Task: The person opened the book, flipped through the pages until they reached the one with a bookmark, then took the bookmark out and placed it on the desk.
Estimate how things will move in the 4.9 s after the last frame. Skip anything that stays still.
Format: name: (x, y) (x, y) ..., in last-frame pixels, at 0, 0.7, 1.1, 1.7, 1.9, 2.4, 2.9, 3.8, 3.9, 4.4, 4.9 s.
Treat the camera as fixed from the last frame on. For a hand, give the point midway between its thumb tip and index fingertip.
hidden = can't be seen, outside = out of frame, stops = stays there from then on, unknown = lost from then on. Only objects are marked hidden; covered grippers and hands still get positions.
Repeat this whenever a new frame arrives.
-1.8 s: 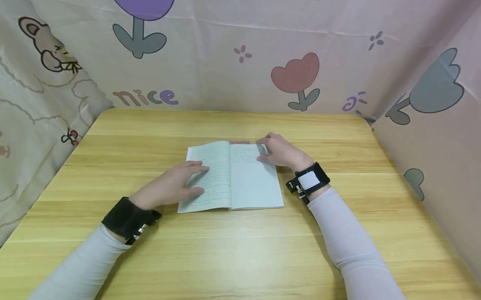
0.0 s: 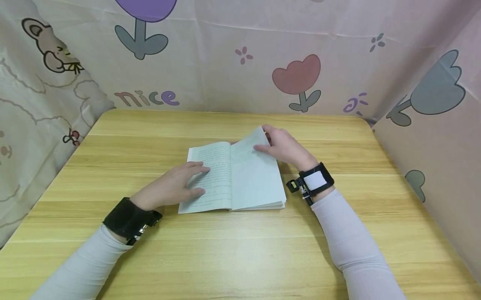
left hand: (201, 182) (200, 184) (200, 183) (200, 174) (199, 172) (197, 168) (193, 170) (190, 172) (190, 172) (189, 163) (199, 175)
right hand: (251, 142) (251, 137) (243, 139) (231, 151) (229, 154) (225, 159) (222, 164) (222, 167) (221, 168) stops

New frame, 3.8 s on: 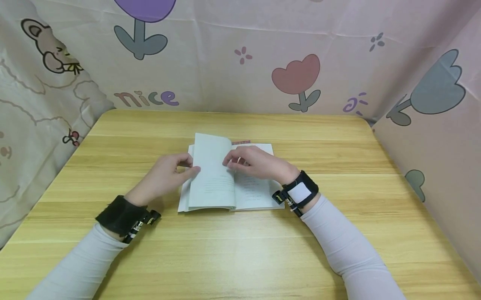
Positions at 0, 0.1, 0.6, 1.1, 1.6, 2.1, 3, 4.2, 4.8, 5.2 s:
left hand: (190, 172) (189, 172) (188, 163) (198, 175) (199, 179) unknown
right hand: (221, 167) (221, 168) (219, 171) (219, 170) (238, 158) (249, 153) (251, 153) (254, 149) (252, 138) (251, 138)

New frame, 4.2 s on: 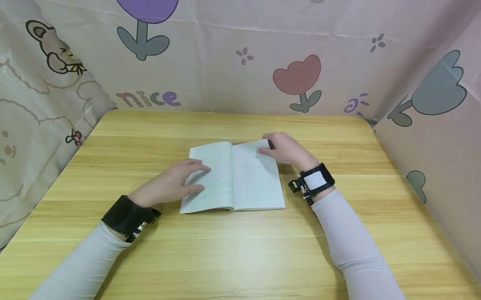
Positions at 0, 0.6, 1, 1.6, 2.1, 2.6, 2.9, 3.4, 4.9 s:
right hand: (255, 149) (253, 138) (252, 138) (236, 152) (227, 163) (222, 167) (221, 170) (220, 172) (233, 155)

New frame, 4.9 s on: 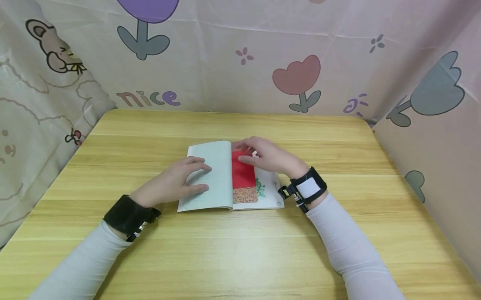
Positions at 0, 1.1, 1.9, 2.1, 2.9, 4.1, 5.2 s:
red bookmark with patterned ends: (243, 172) (243, 171) (243, 170) (244, 170) (242, 170) (260, 161) (293, 151)
right hand: (232, 155) (245, 159) (244, 156) (244, 156) (244, 151) (261, 142) (297, 136)

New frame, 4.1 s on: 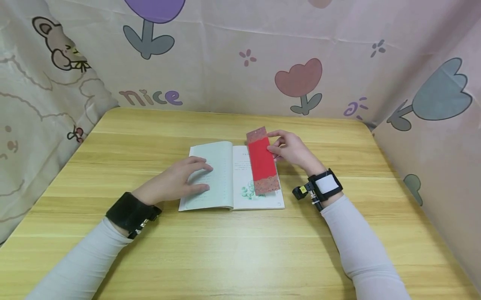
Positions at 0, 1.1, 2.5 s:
red bookmark with patterned ends: (262, 161) (294, 152) hidden
right hand: (263, 143) (298, 137) unknown

